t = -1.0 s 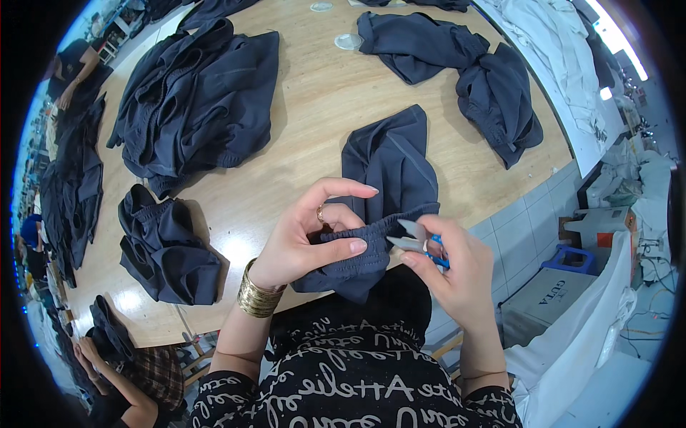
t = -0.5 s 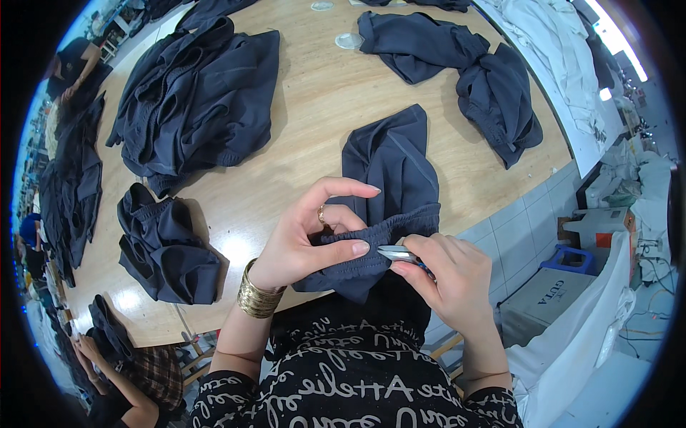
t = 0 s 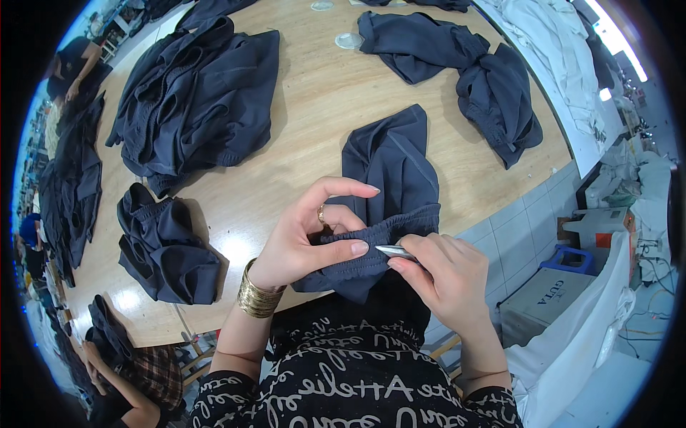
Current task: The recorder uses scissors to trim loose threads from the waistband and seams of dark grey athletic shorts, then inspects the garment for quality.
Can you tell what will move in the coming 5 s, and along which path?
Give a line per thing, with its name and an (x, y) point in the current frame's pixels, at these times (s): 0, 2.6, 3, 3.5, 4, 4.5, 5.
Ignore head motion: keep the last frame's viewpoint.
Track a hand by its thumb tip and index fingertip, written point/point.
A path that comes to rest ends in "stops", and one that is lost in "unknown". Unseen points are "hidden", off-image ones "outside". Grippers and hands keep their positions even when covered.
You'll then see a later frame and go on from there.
blue-handled thread snips: (401, 254) (411, 259) (411, 257) (415, 257) (414, 259) (405, 258) (407, 251)

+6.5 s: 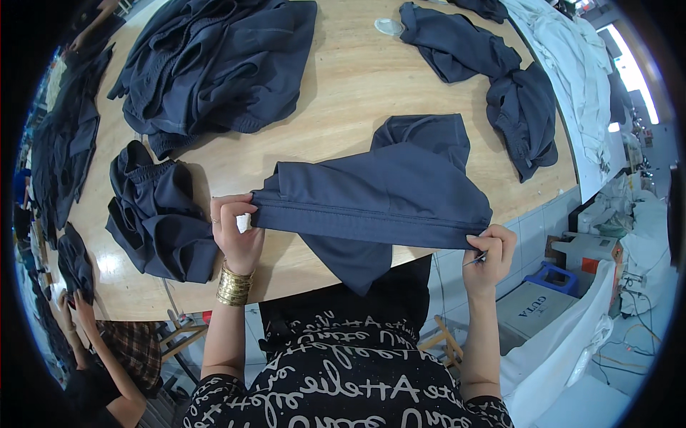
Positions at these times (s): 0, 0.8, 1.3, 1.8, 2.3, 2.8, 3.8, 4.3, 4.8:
blue-handled thread snips: (478, 259) (470, 266) (455, 262) (429, 237) (460, 229) (444, 259) (523, 182) (496, 218) (438, 227)
dark grey athletic shorts: (381, 198) (382, 195) (385, 196) (383, 194) (390, 194) (391, 197) (371, 88) (358, 167) (373, 161)
left hand: (258, 209)/(249, 208) (371, 228)/(394, 244) (375, 229)/(378, 221) (382, 237)/(383, 230) (388, 232)/(387, 225) (377, 243)/(386, 219) (227, 156)/(238, 166) (250, 182)/(256, 176) (307, 206)/(300, 190)
right hand: (471, 235)/(474, 240) (454, 247)/(456, 243) (412, 250)/(425, 235) (403, 226)/(416, 212) (429, 226)/(436, 220) (405, 259)/(417, 239) (505, 171)/(516, 171) (484, 206)/(487, 205) (406, 222)/(403, 211)

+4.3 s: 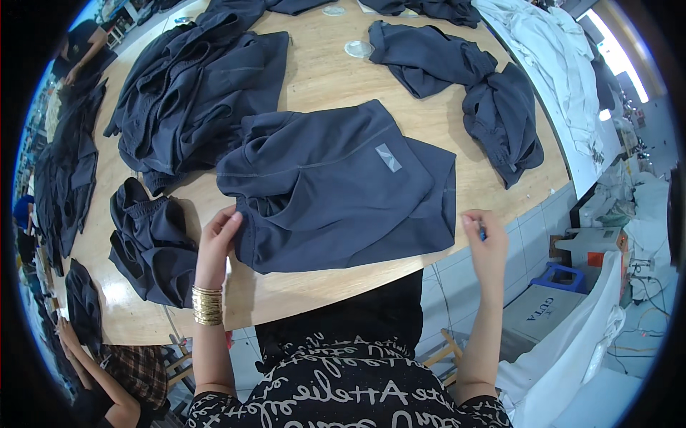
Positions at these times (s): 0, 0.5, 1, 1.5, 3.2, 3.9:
blue-handled thread snips: (480, 230) (416, 246) (462, 229) (482, 229) hidden (463, 232)
dark grey athletic shorts: (338, 193) (347, 187) (401, 205) (410, 193) (430, 222) (375, 209)
left hand: (236, 214)/(243, 208) (287, 234)/(281, 219) (345, 194)/(351, 170) (358, 179)/(358, 152) (362, 219)/(375, 210) (298, 182)/(330, 181)
right hand: (466, 219)/(469, 218) (383, 244)/(381, 232) (426, 235)/(424, 216) (464, 211)/(481, 195) (518, 211)/(511, 194) (443, 218)/(445, 209)

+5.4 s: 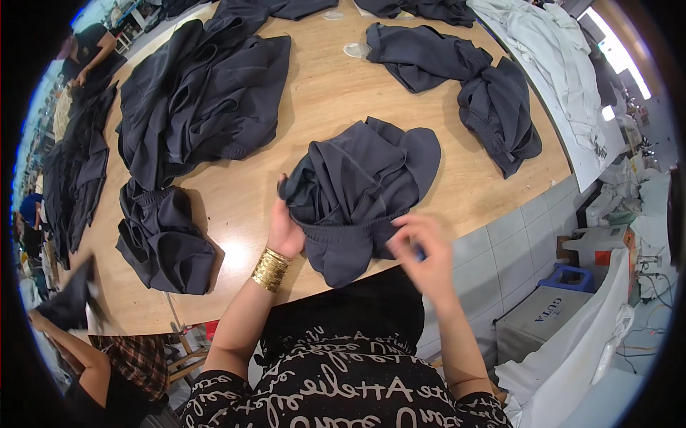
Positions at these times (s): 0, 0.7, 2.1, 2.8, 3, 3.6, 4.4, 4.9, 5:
blue-handled thread snips: (418, 251) (360, 232) (600, 106) (481, 36) (535, 117) (401, 191) hidden hidden hidden
dark grey athletic shorts: (359, 193) (348, 213) (382, 148) (423, 179) (404, 178) (352, 141) (377, 229) (541, 90) (506, 122)
left hand: (283, 179)/(315, 172) (310, 196)/(326, 187) (229, 27)/(283, 13) (503, 137)/(478, 100) (456, 92)/(459, 91) (297, 26)/(372, 36) (250, 154)/(266, 160) (287, 190)/(290, 171) (285, 192)/(288, 173)
right hand: (403, 238)/(406, 233) (349, 228)/(344, 216) (572, 94)/(571, 112) (453, 45)/(471, 37) (498, 94)/(494, 84) (371, 201)/(379, 174) (515, 188)/(510, 184) (605, 97)/(600, 94) (543, 121)/(545, 119)

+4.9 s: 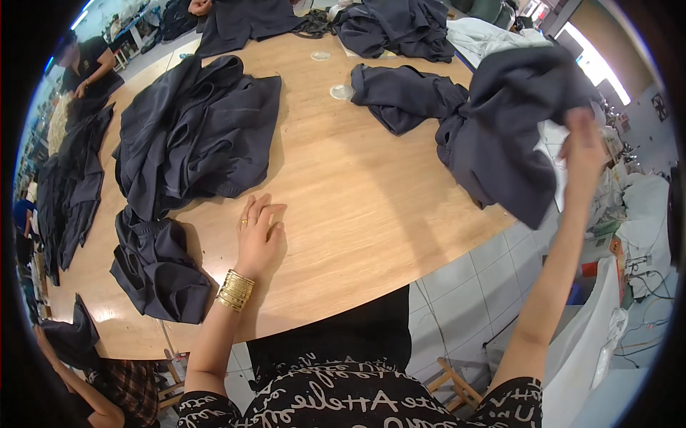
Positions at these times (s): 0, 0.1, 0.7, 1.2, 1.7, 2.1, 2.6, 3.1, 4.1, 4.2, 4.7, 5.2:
blue-handled thread snips: hidden hidden (451, 207) (454, 203) (463, 211) (465, 226) (461, 233) (419, 241) (464, 264) (427, 280) (419, 294) (364, 282)
dark grey athletic shorts: (514, 123) (483, 155) (444, 143) stops
dark grey athletic shorts: (159, 267) (159, 267) (159, 267) (159, 267) (159, 267) (150, 266) (300, 223) (307, 207) (307, 207) (307, 207) (315, 228) (307, 231)
left hand: (280, 225)/(282, 207) (278, 227)/(281, 209) (249, 398)/(264, 387) (267, 383)/(275, 378) (253, 280)/(245, 255) (184, 221)/(179, 215) (213, 194)/(209, 190) (319, 227)/(325, 221) (321, 255)/(328, 233) (328, 288)/(338, 264) (286, 283)/(287, 277) (231, 244)/(224, 238)
right hand: (575, 121)/(572, 119) (518, 152)/(520, 149) (452, 204)/(453, 190) (453, 201)/(454, 190) (462, 210)/(460, 197) (454, 217)/(452, 209) (445, 222)/(443, 216) (402, 236)/(404, 228) (443, 263)/(445, 254) (414, 280)/(411, 264) (406, 293)/(408, 284) (364, 280)/(371, 271)

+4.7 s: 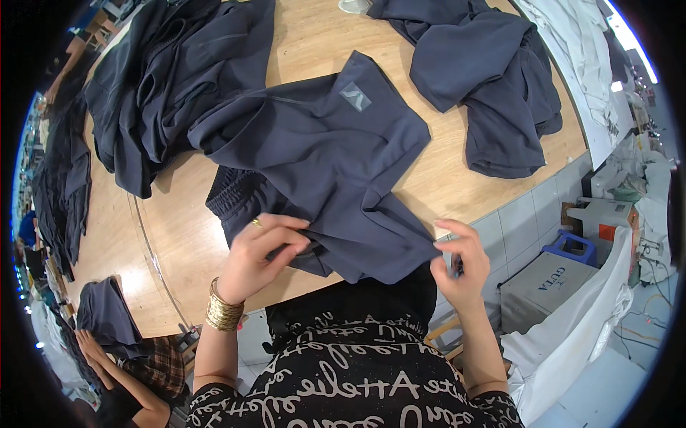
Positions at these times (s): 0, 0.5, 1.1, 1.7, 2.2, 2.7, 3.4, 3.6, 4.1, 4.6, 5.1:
blue-handled thread snips: (452, 255) (389, 235) (486, 160) (535, 118) (529, 154) (539, 168) (638, 181) (513, 199) (494, 213) (382, 177) (389, 222)
dark grey athletic shorts: (327, 173) (317, 175) (340, 201) (370, 196) (378, 196) (389, 192) (357, 17) (353, 121) (338, 159) (336, 152) (317, 179)
left hand: (296, 246)/(297, 241) (227, 204)/(218, 198) (248, 229)/(241, 211) (274, 214)/(267, 204) (306, 176)/(304, 157) (302, 156)/(319, 140) (69, 123)/(96, 56) (228, 207)/(214, 165) (251, 246)/(249, 211) (244, 155)/(256, 150) (214, 209)/(232, 193)
right hand: (437, 251)/(441, 243) (388, 233)/(396, 223) (459, 155)/(464, 147) (513, 92)/(514, 91) (520, 138)/(518, 141) (530, 151)/(528, 156) (646, 144)/(643, 141) (496, 194)/(498, 187) (474, 214)/(476, 215) (386, 170)/(377, 150) (392, 208)/(375, 194)

